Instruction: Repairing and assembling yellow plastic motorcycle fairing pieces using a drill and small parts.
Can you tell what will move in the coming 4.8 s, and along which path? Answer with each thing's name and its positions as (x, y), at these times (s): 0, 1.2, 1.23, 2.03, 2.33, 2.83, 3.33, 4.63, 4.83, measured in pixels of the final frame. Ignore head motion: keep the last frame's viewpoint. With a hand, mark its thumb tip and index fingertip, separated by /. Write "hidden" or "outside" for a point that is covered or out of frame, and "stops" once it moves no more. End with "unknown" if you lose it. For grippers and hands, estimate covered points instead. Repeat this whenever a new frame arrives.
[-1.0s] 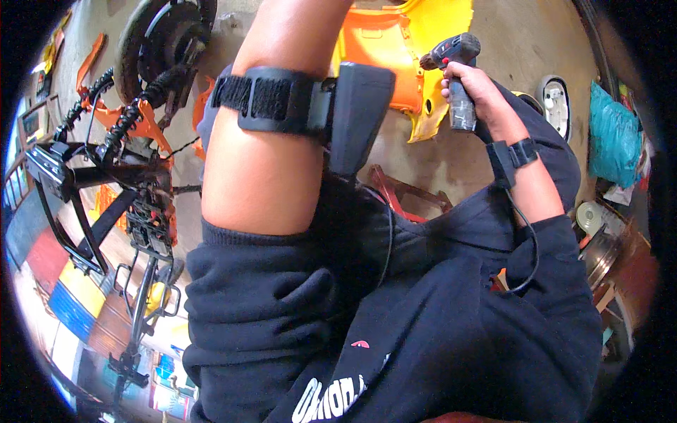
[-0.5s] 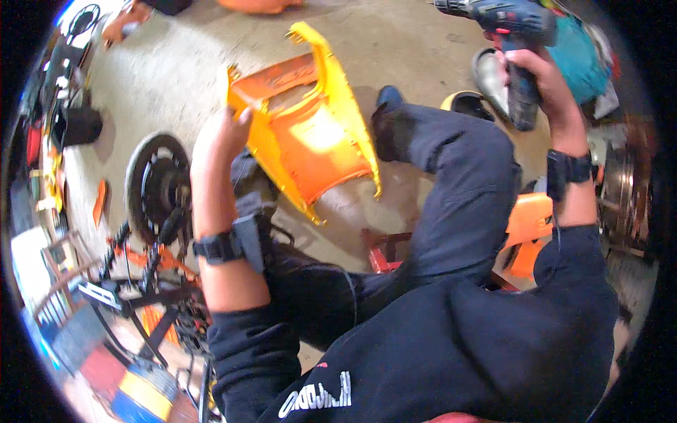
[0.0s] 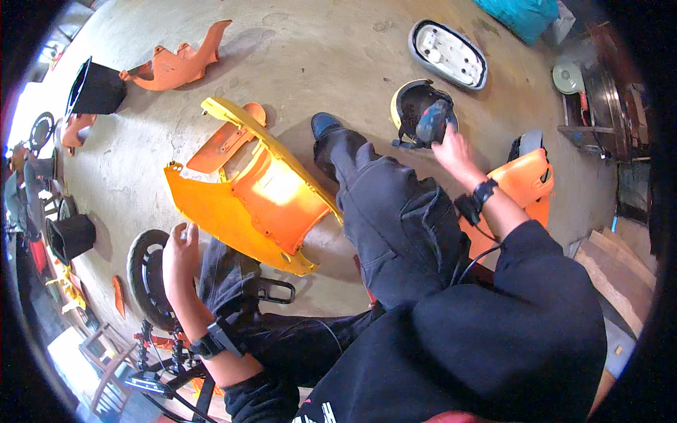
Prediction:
cordless drill: (435, 123) (355, 102) (355, 104) (350, 111) stops
yellow and orange fairing assembly: (264, 196) (264, 196) (264, 196) (264, 196) (266, 186) (263, 180) (185, 165) hidden hidden
left hand: (192, 226)/(183, 226) (213, 253)/(196, 244) (213, 254)/(196, 244) (230, 214)/(220, 221) (220, 198)/(215, 209) (190, 214)/(191, 219) (188, 244)/(158, 245) unknown
right hand: (436, 144)/(446, 129) (365, 118)/(366, 94) (364, 119)/(365, 95) (271, 100)/(279, 86) (248, 129)/(250, 122) (276, 122)/(278, 117) (266, 59)/(241, 58) unknown

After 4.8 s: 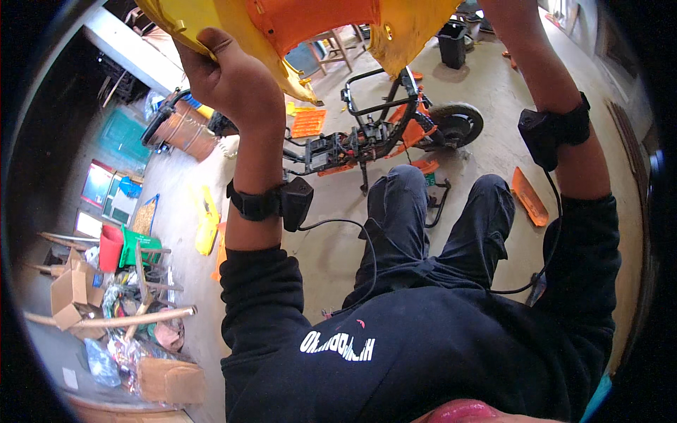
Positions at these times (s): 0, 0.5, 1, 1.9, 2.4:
yellow and orange fairing assembly: (315, 23) (305, 21) (324, 50) (304, 122) (307, 149)
left hand: (208, 28)/(194, 16) (216, 46)/(207, 33) (268, 74)/(267, 66) (275, 175)/(270, 172) (295, 196)/(282, 194)
right hand: outside outside outside (343, 78)/(331, 59) (318, 87)/(306, 76)

